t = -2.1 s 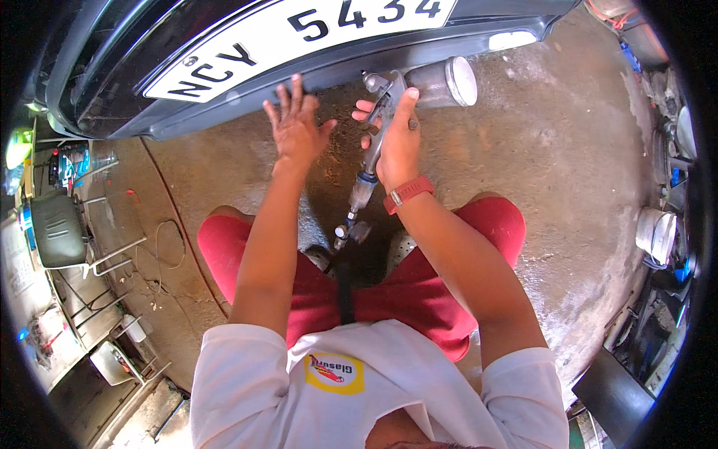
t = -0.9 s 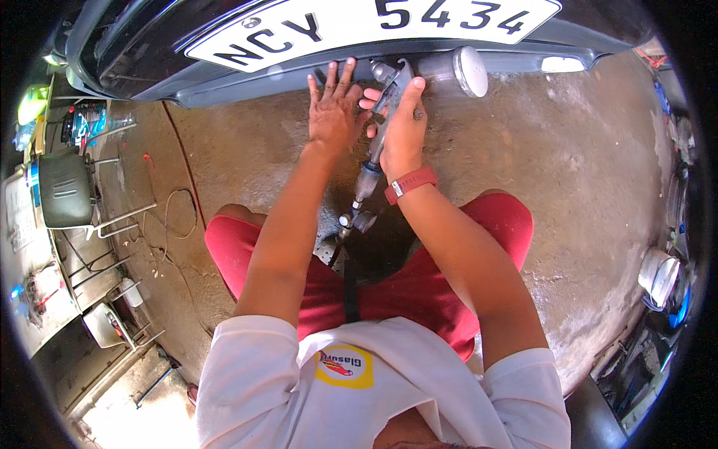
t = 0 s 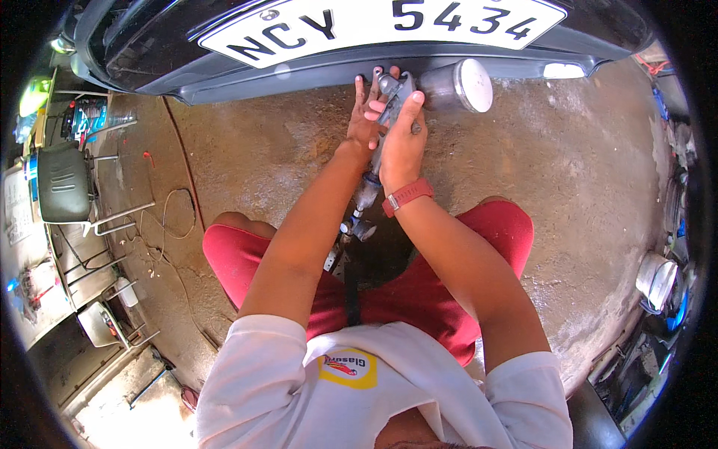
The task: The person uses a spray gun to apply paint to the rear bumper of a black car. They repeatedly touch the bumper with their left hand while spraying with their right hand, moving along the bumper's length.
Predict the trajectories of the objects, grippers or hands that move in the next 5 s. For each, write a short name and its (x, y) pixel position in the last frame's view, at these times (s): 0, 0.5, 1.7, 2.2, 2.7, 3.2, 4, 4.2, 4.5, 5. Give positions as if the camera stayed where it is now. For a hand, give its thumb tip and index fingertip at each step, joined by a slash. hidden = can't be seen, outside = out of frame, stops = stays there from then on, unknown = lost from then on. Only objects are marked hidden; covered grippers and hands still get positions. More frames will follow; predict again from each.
metal spray gun with paint cup: (406, 97) (409, 93) (388, 116) (407, 128) (431, 118) (486, 120) (505, 121) (518, 127) (515, 124) (428, 101)
left hand: (390, 123)/(402, 89) (347, 121)/(340, 98) (213, 80)/(194, 92) (183, 113)/(202, 102) (281, 99)/(312, 85) (370, 73)/(403, 74) (390, 53)/(428, 69) (429, 43)/(476, 71) (416, 51)/(452, 71) (302, 79)/(349, 82)
right hand: (421, 93)/(388, 93) (426, 89)/(390, 90) (410, 111)/(374, 109) (428, 126)/(390, 118) (449, 115)/(414, 114) (504, 120)/(470, 110) (522, 121)/(486, 108) (535, 127)/(504, 113) (535, 128)/(498, 112) (445, 98)/(408, 94)

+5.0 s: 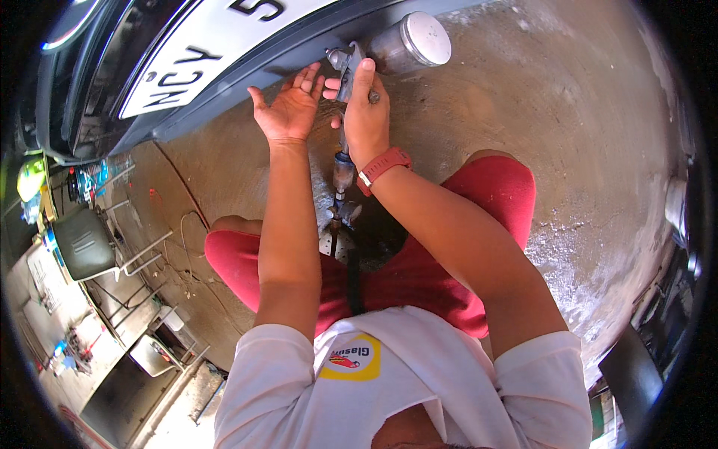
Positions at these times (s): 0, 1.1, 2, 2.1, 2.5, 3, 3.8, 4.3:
metal spray gun with paint cup: (359, 67) (264, 126) (205, 151) (199, 153) (196, 152) (184, 162) (115, 185) (134, 184)
left hand: (245, 88)/(298, 71) (198, 132)/(241, 104) (173, 156)/(194, 125) (168, 161)/(186, 126) (171, 126)/(179, 125) (197, 119)/(187, 123) (130, 134)/(111, 140) (150, 156)/(161, 157)
right hand: (370, 59)/(341, 67) (256, 132)/(266, 125) (198, 166)/(208, 138) (192, 168)/(202, 139) (189, 169)/(200, 135) (178, 183)/(189, 144) (104, 209)/(112, 157) (124, 199)/(139, 169)

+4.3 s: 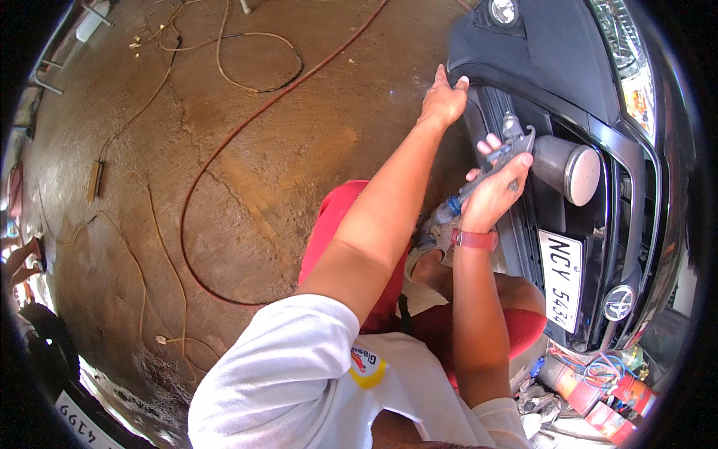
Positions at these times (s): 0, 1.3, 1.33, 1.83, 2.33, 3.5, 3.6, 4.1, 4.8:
metal spray gun with paint cup: (523, 153) (486, 55) (483, 54) (446, 32) outside outside outside (498, 52) (484, 39)
left hand: (464, 79)/(433, 66) outside/(214, 448) outside/(207, 442) (59, 244)/(70, 239) (67, 116)/(78, 116) outside outside (428, 38)/(456, 47) (460, 64)/(489, 67)
right hand: (532, 156)/(514, 136) (444, 59)/(463, 17) (440, 57)/(458, 17) (396, 38)/(419, 13) outside outside outside/(505, 10) (490, 29)/(505, 74) (472, 18)/(492, 50)

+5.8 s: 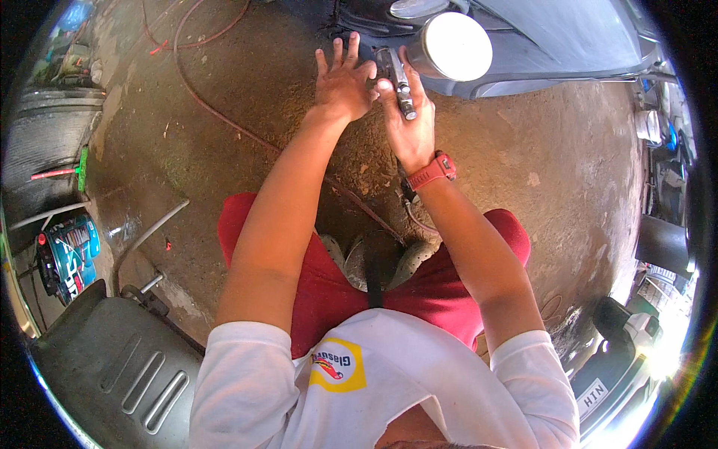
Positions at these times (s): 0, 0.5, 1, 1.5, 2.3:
metal spray gun with paint cup: (408, 72) (405, 60) (416, 35) (468, 45) (520, 87)
left hand: (371, 87)/(369, 66) (371, 71)/(354, 38) (388, 56)/(328, 10) (374, 10)/outside (437, 21)/outside
right hand: (380, 82)/(401, 52) (370, 73)/(391, 41) (371, 52)/(405, 6) (415, 43)/outside (493, 80)/(500, 50)

